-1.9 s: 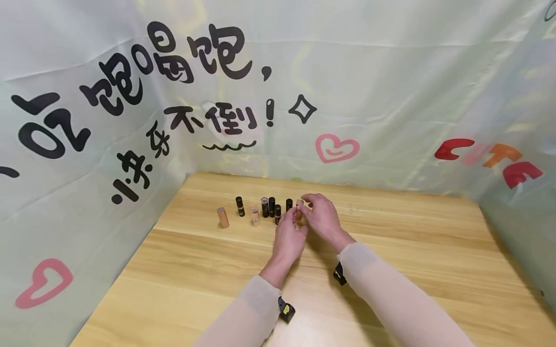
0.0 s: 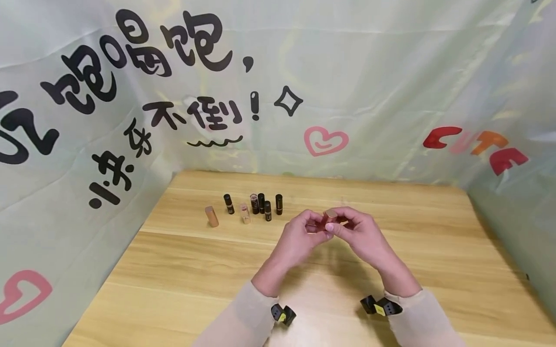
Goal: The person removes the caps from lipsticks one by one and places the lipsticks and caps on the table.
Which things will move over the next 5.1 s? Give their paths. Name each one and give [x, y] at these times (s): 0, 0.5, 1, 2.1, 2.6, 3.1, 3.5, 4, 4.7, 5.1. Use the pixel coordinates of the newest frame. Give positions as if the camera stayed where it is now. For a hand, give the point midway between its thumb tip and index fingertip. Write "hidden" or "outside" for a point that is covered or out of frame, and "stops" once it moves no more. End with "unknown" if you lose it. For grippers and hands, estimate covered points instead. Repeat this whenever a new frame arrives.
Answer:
rose-gold square lipstick: [322, 227] [325, 227] [324, 227] [324, 226] [323, 227] [320, 224] [328, 211] [344, 205] stops
rose-gold square lipstick cap: [328, 218] [334, 218] [332, 218] [332, 217] [332, 216] [340, 208] [365, 200] [365, 207] [362, 211] [360, 211]
left hand: [336, 228] [337, 228] [336, 231] [336, 230] [334, 230] [328, 229] [337, 215] [353, 210] stops
right hand: [330, 222] [332, 224] [331, 225] [331, 224] [331, 221] [343, 212] [365, 202] [368, 210] [364, 214] [363, 215]

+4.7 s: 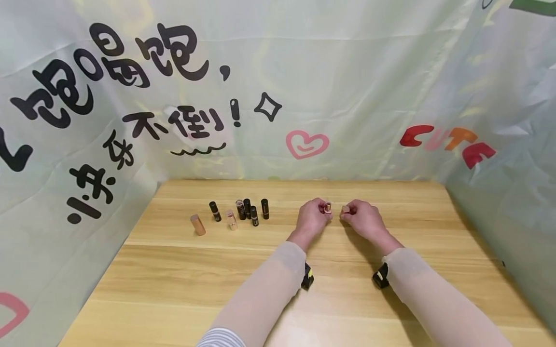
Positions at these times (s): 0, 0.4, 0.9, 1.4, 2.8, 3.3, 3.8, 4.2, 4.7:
left hand: [336, 213] [334, 213] [333, 212] [327, 213] [264, 229] [232, 217] [234, 218] stops
right hand: [348, 213] [347, 214] [346, 214] [350, 214] [308, 220] [267, 222] [254, 224] [249, 224] [247, 224]

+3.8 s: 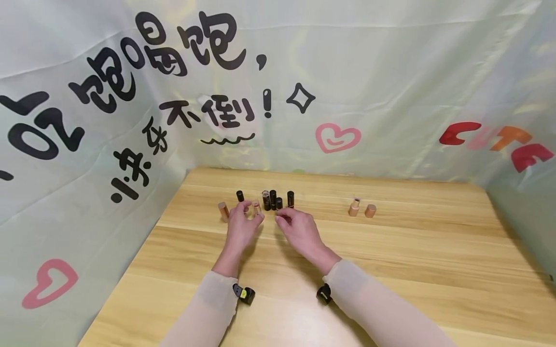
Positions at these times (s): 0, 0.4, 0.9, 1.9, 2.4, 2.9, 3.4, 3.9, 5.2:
pale pink lipstick: [257, 213] [256, 212] [256, 213] [297, 218] [319, 224] [322, 225] [323, 225] [325, 225] [329, 220]
clear lipstick cap: [256, 205] [256, 206] [258, 207] [303, 208] [324, 214] [327, 218] [329, 218] [331, 218] [351, 207]
left hand: [261, 209] [262, 210] [263, 208] [312, 218] [331, 228] [337, 230] [337, 229] stops
right hand: [280, 216] [275, 216] [274, 215] [305, 208] [325, 218] [330, 218] [331, 218] [333, 217] [352, 206]

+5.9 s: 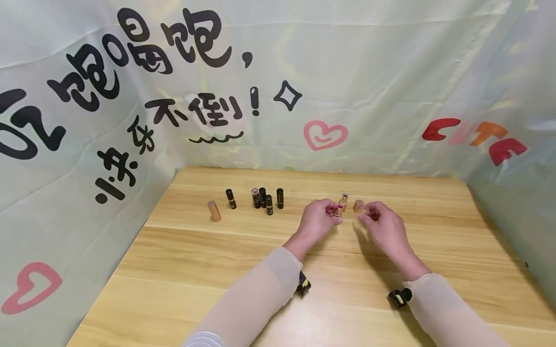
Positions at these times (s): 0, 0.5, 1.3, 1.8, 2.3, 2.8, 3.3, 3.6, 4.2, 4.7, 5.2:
left hand: [347, 216] [353, 219] [354, 219] [353, 219] [353, 220] [339, 221] [318, 215] [303, 215] [264, 214] [228, 209] [218, 209]
right hand: [369, 213] [370, 216] [367, 219] [367, 218] [368, 216] [372, 212] [366, 206] [347, 209] [306, 210] [275, 207] [257, 210]

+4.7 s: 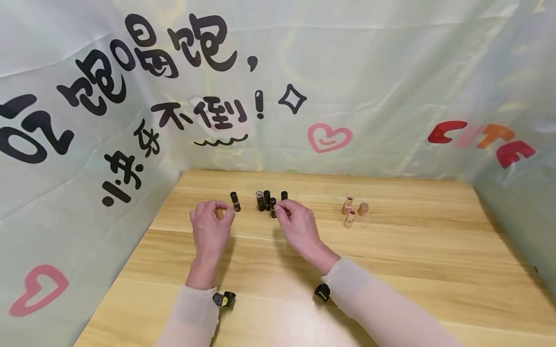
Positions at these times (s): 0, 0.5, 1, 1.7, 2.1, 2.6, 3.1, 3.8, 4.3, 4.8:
rose-gold square lipstick: [220, 215] [220, 215] [218, 216] [217, 215] [222, 214] [254, 218] [285, 221] [300, 227] [312, 231] [311, 230]
rose-gold square lipstick cap: [217, 209] [217, 209] [217, 208] [216, 208] [224, 208] [260, 212] [291, 215] [309, 216] [317, 220] [318, 221]
left hand: [233, 211] [223, 212] [223, 209] [223, 212] [232, 211] [269, 220] [295, 226] [315, 234] [319, 234] [321, 233]
right hand: [280, 209] [262, 213] [254, 215] [251, 215] [256, 209] [273, 207] [293, 216] [309, 218] [316, 220] [318, 224]

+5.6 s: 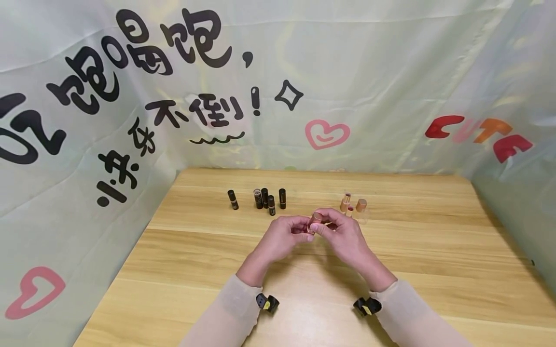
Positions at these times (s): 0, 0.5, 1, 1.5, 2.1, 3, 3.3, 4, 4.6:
rose-gold square lipstick: [310, 228] [310, 228] [320, 224] [339, 227] [349, 230] stops
rose-gold square lipstick cap: [316, 219] [324, 210] [341, 213] [363, 226] [372, 230] [371, 232] [371, 232] [370, 233] [368, 236]
left hand: [320, 231] [318, 234] [329, 229] [347, 232] [356, 235] [356, 235] [356, 235] [350, 235] [324, 229]
right hand: [316, 222] [326, 212] [343, 213] [368, 227] [376, 234] [376, 237] [375, 237] [375, 234] [376, 214]

